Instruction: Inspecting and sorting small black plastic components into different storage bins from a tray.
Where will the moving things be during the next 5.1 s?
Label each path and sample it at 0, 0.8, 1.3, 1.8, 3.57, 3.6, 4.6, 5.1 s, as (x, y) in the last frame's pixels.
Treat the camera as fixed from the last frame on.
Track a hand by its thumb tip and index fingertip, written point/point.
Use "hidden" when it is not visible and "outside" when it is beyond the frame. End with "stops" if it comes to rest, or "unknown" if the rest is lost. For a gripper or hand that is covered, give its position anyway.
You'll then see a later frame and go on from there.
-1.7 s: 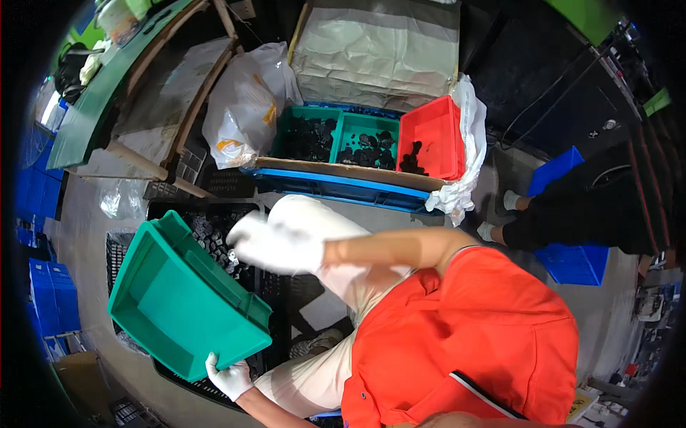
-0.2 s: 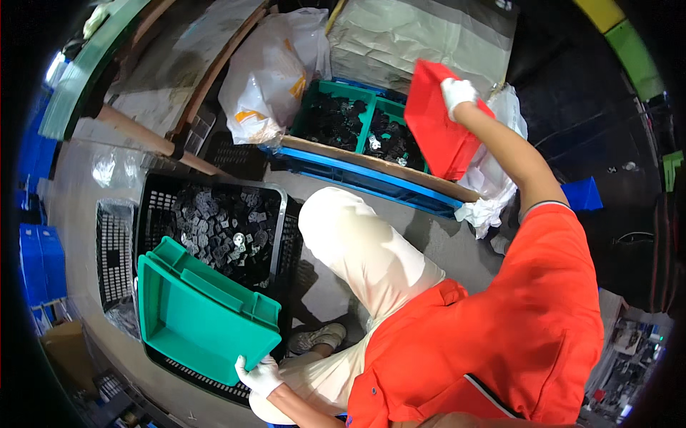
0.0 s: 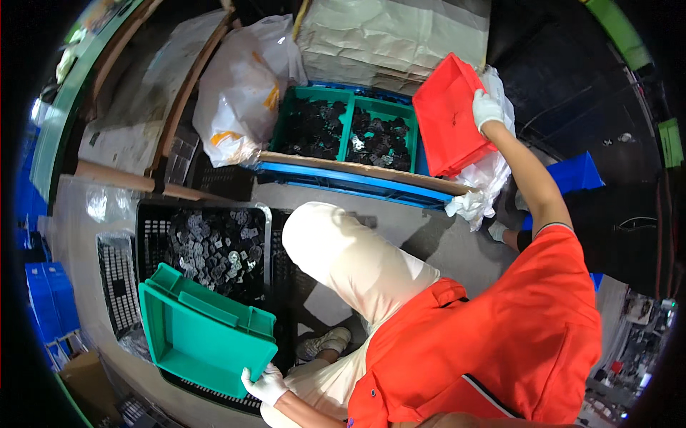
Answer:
empty green plastic tray: (206, 332) (212, 236) (369, 85) (407, 96) hidden hidden (307, 132) (307, 132)
red plastic tray: (452, 116) (452, 136) (446, 130) stops
green tray of black parts: (314, 125) (314, 125) (314, 135) (314, 142) (297, 103) (297, 103) (246, 282) (254, 310)
left hand: (243, 369)/(243, 356) (232, 317)/(229, 302) (296, 99)/(302, 108) (276, 147)/(271, 145) (239, 102)/(241, 108) (238, 104)/(240, 109) (253, 346)/(256, 344) (297, 310)/(296, 311)
right hand: (479, 103)/(481, 94) (440, 114)/(441, 103) (415, 52)/(407, 47) (465, 116)/(468, 118) (352, 157)/(361, 158) (349, 157)/(359, 158) (314, 174)/(304, 175) (252, 290)/(216, 284)

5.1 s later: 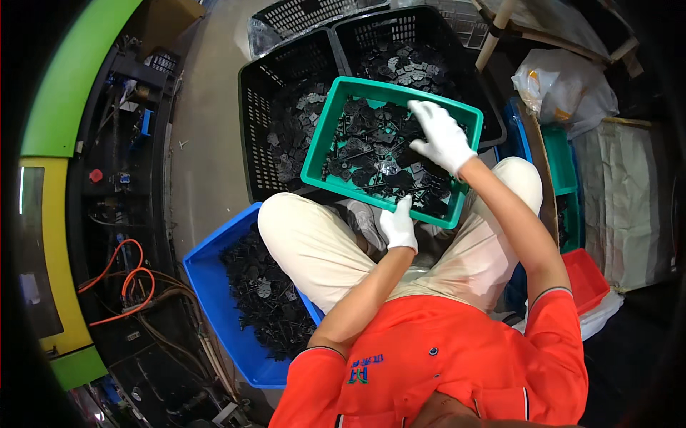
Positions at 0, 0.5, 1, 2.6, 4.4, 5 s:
left hand: (407, 195)/(403, 194) (408, 192)/(405, 190) (397, 203)/(399, 197) (226, 286)/(222, 280) (416, 172)/(408, 158) (372, 162)/(371, 150)
right hand: (420, 143)/(418, 103) (393, 135)/(373, 118) (390, 122)/(387, 118) (318, 212)/(313, 204) (251, 267)/(233, 240) (443, 152)/(441, 146)

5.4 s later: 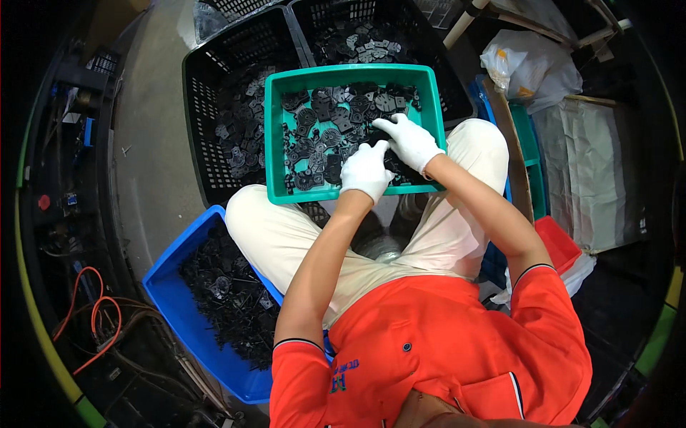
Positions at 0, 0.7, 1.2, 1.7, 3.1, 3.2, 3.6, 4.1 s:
bunch of black plastic sprues: hidden hidden hidden hidden (390, 84) (378, 83) (390, 82) (427, 95)
thin black plastic sprue: hidden hidden hidden hidden hidden hidden (368, 153) (372, 136)
left hand: (390, 175)/(385, 148) (289, 147)/(281, 125) (232, 346)/(206, 349) (246, 277)/(243, 269) (376, 150)/(367, 141) (384, 158)/(374, 142) (372, 158)/(369, 151) (369, 124)/(366, 122)
right hand: (389, 139)/(377, 122) (406, 109)/(401, 100) (275, 338)/(266, 335) (371, 125)/(380, 117) (392, 93)/(396, 88) (381, 90)/(382, 83) (395, 87)/(396, 85) (420, 103)/(416, 104)

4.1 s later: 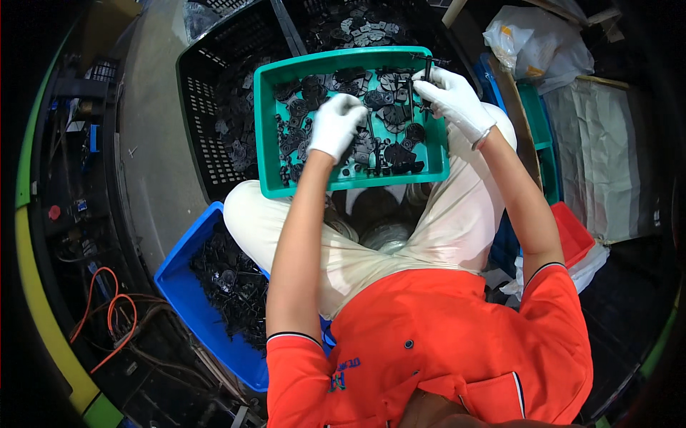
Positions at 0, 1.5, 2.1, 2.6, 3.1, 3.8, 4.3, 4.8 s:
green tray of black parts: (350, 120) (350, 120) (350, 120) (356, 116) (359, 133) stops
bunch of black plastic sprues: (424, 77) (218, 332) hidden hidden hidden hidden hidden hidden
thin black plastic sprue: (370, 123) (237, 345) hidden hidden hidden hidden hidden hidden
handful of flat black plastic parts: hidden hidden hidden hidden hidden (323, 107) (327, 122) (330, 137)
left hand: (365, 110)/(363, 108) (228, 342)/(227, 334) (262, 355)/(248, 354) (215, 286)/(208, 276) (323, 131)/(321, 117) (325, 113)/(318, 120) (364, 137)/(363, 134) (372, 150)/(366, 128)
right hand: (416, 86)/(414, 87) (223, 335)/(215, 328) (277, 337)/(277, 331) (382, 162)/(373, 168) (399, 188)/(394, 202) (402, 140)/(406, 130) (401, 106)/(397, 86) (381, 153)/(383, 129)

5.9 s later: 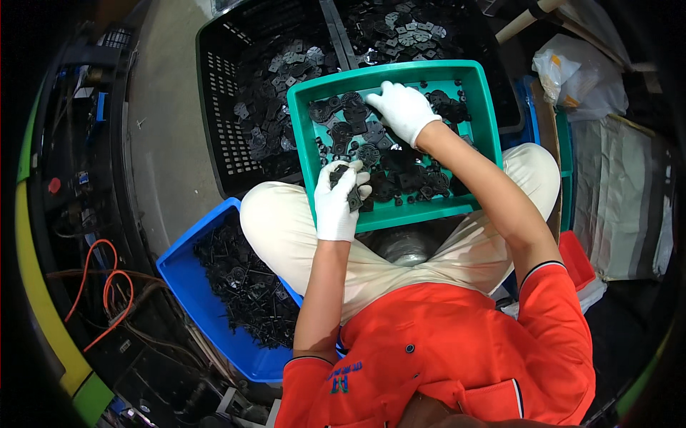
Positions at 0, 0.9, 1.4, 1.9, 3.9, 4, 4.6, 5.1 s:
handful of flat black plastic parts: (346, 185) (335, 190) (324, 219) (239, 339) hidden hidden hidden hidden
round black plastic part: hidden hidden hidden hidden (373, 109) (371, 109) (373, 111) (380, 125)
left hand: (352, 168)/(347, 160) (324, 171)/(329, 168) (300, 195)/(317, 188) (229, 325)/(230, 322) (383, 127)/(381, 105) (383, 127)/(381, 105) (385, 130)/(382, 101) (380, 128)/(388, 115)
right hand: (384, 113)/(375, 97) (425, 164)/(416, 135) (427, 115)/(425, 101) (456, 153)/(454, 142) (422, 123)/(413, 127) (419, 124)/(411, 128) (410, 128)/(404, 130) (396, 146)/(398, 142)

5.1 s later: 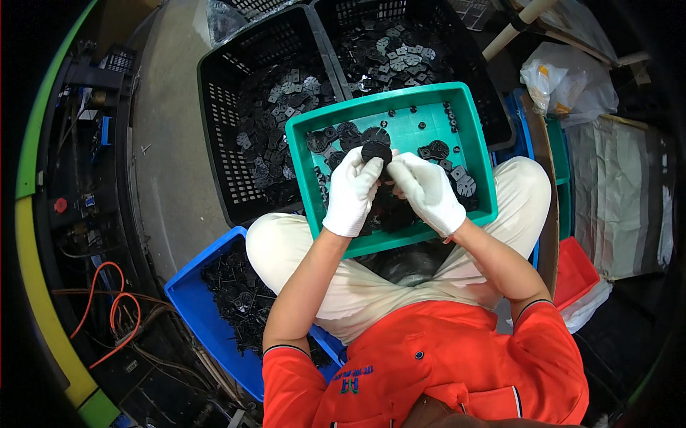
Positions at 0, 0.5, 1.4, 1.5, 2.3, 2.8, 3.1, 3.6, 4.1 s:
round black plastic part: (375, 154) (363, 161) (366, 166) (368, 165) (278, 146) hidden hidden hidden hidden
round black plastic part: hidden hidden hidden hidden (372, 157) (381, 151) (383, 154) (380, 165) (358, 144)
left hand: (375, 157)/(383, 144) (371, 170)/(376, 154) (376, 185)/(371, 157) (377, 186)/(374, 158) (286, 159)/(279, 139) (254, 150)/(240, 142) (353, 170)/(350, 152) (368, 172)/(366, 161) (362, 160)/(343, 143)
right hand: (391, 173)/(394, 169) (423, 143)/(407, 136) (413, 163)/(404, 145) (414, 162)/(402, 150) (374, 169)/(384, 149) (394, 158)/(386, 159) (404, 165)/(388, 160) (397, 172)/(393, 165) (380, 147)/(377, 141)

